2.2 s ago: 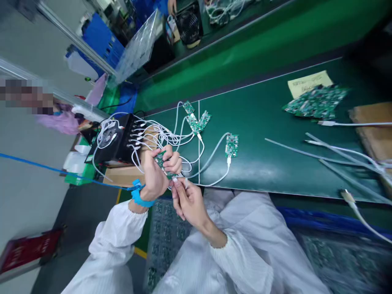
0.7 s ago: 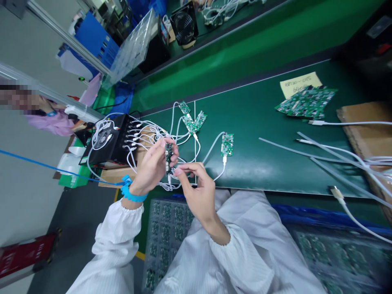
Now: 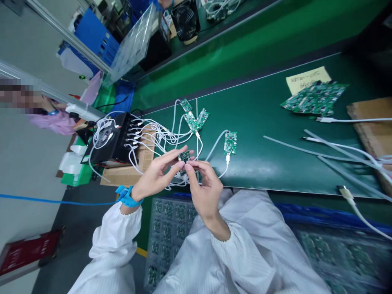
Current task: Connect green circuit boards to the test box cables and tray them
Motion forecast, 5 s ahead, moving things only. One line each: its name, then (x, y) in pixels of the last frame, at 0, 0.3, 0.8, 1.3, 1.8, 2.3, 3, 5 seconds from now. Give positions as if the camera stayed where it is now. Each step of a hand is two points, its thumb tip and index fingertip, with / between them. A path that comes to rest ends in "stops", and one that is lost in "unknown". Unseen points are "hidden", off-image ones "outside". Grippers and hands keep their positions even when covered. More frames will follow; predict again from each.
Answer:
green circuit board: (184, 158) (186, 161) (188, 162) (178, 156) (171, 150) (165, 145) (120, 118) (168, 150)
white USB cable: hidden hidden hidden (181, 177) (172, 169) (169, 165) (159, 169) (175, 169)
left hand: (184, 167)/(190, 146) (185, 171)/(192, 150) (186, 171)/(191, 152) (178, 160)/(180, 142) (169, 146)/(167, 141) (164, 139)/(161, 138) (113, 109)/(116, 108) (173, 154)/(164, 142)
right hand: (189, 167)/(187, 164) (192, 167)/(189, 162) (195, 165)/(190, 161) (194, 164)/(193, 156) (172, 170)/(168, 170) (169, 167)/(165, 166) (159, 172)/(154, 172) (178, 167)/(167, 169)

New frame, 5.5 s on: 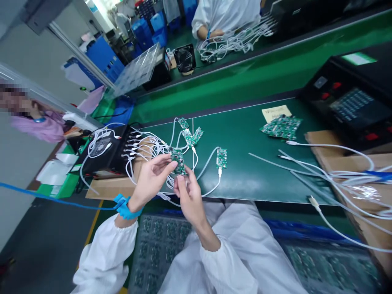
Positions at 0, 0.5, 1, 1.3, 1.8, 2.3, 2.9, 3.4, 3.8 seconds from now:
green circuit board: (178, 162) (200, 156) (189, 164) (187, 168) (181, 170) (180, 170) (181, 171) (180, 173) (182, 169)
white USB cable: (179, 180) (189, 178) (184, 181) hidden hidden hidden hidden hidden hidden
left hand: (179, 162)/(174, 156) (187, 194)/(189, 190) (172, 171)/(176, 163) (173, 167)/(175, 162) (172, 165)/(174, 161) (171, 165)/(174, 162) (172, 166)/(174, 164) (174, 167)/(175, 166) (175, 165)/(174, 159)
right hand: (180, 175)/(175, 169) (197, 167)/(191, 163) (187, 174)/(185, 159) (181, 177)/(184, 157) (178, 178)/(177, 160) (178, 178)/(175, 161) (179, 179)/(178, 161) (180, 181)/(177, 163) (179, 175)/(178, 158)

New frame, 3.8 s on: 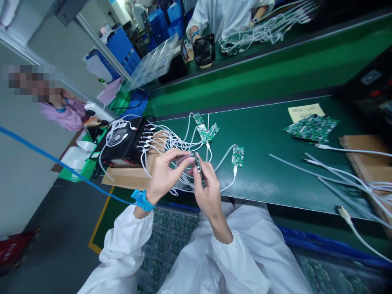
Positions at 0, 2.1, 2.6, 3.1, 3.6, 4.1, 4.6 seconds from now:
green circuit board: (198, 164) (209, 154) stops
stack of green circuit boards: (312, 128) (312, 128) (312, 128) (312, 128) (309, 126) (324, 130) (322, 131)

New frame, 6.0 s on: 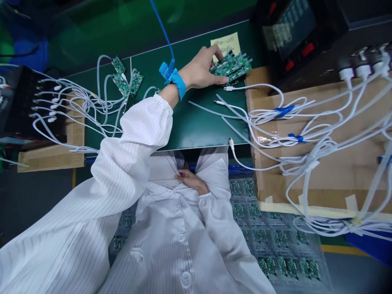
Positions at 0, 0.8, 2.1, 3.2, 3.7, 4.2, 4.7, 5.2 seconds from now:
stack of green circuit boards: (232, 66) (230, 66) (234, 69) (227, 54) (214, 73) (212, 94) (200, 97) (195, 101)
left hand: (223, 82)/(222, 61) (226, 77)/(220, 60) (230, 81)/(220, 61) (241, 62)/(227, 40) (242, 49)/(230, 43) (233, 57)/(226, 80) (186, 46)/(202, 71) (175, 51)/(201, 69)
right hand: (174, 175)/(174, 177) (180, 175)/(180, 176) (214, 168)/(211, 160) (214, 149)/(210, 142) (248, 69)/(249, 68) (223, 90)/(234, 89) (199, 105)/(212, 100) (195, 115)/(197, 110)

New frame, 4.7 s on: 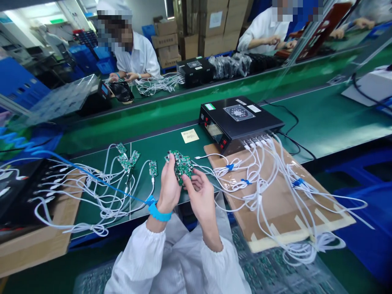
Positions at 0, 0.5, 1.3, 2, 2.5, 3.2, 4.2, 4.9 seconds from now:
stack of green circuit boards: (182, 167) (179, 169) (185, 168) (161, 168) (193, 170) (189, 173) (183, 168) (186, 160)
white USB cable: (202, 157) (202, 157) (202, 157) (200, 157) (207, 141) (209, 142) (212, 155) (202, 156)
left hand: (173, 153)/(181, 157) (167, 153)/(180, 157) (175, 167)/(179, 155) (165, 156)/(165, 159) (200, 168)/(201, 163) (198, 172)/(195, 171) (188, 160)/(190, 161) (191, 155)/(190, 153)
right hand: (183, 175)/(190, 169) (182, 183)/(182, 177) (188, 178)/(185, 172) (205, 161)/(201, 160) (207, 145)/(205, 147) (208, 145)/(207, 144) (208, 157)/(209, 157) (200, 157)/(200, 164)

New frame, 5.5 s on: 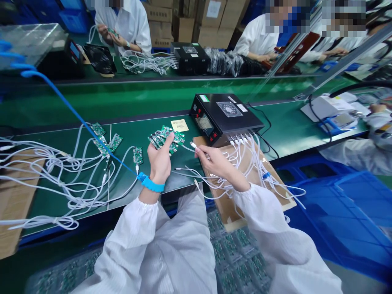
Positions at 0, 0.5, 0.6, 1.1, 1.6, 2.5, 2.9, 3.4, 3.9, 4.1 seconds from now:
stack of green circuit boards: (167, 140) (169, 140) (170, 140) (173, 141) (173, 139) (173, 139) (176, 144) (177, 145) (181, 147) (182, 147)
white USB cable: (195, 146) (193, 150) (193, 150) (194, 153) (190, 153) (196, 145) (192, 146) hidden hidden hidden
thin grey cable: (189, 149) (189, 154) (189, 154) (189, 157) (187, 161) (217, 130) (193, 142) (193, 146) stops
left hand: (175, 132)/(169, 132) (180, 135)/(174, 132) (182, 135)/(175, 134) (185, 140)/(177, 137) (185, 138)/(179, 134) (187, 137)/(173, 132) (191, 140)/(178, 138) (189, 143)/(179, 140) (189, 145)/(183, 141) (191, 145)/(185, 141)
right hand: (195, 149)/(196, 159) (194, 154)/(198, 162) (194, 154)/(198, 163) (195, 157)/(193, 161) (190, 157)/(190, 164) (214, 138)/(209, 131) (194, 143)/(190, 141) (189, 145)/(186, 146) stops

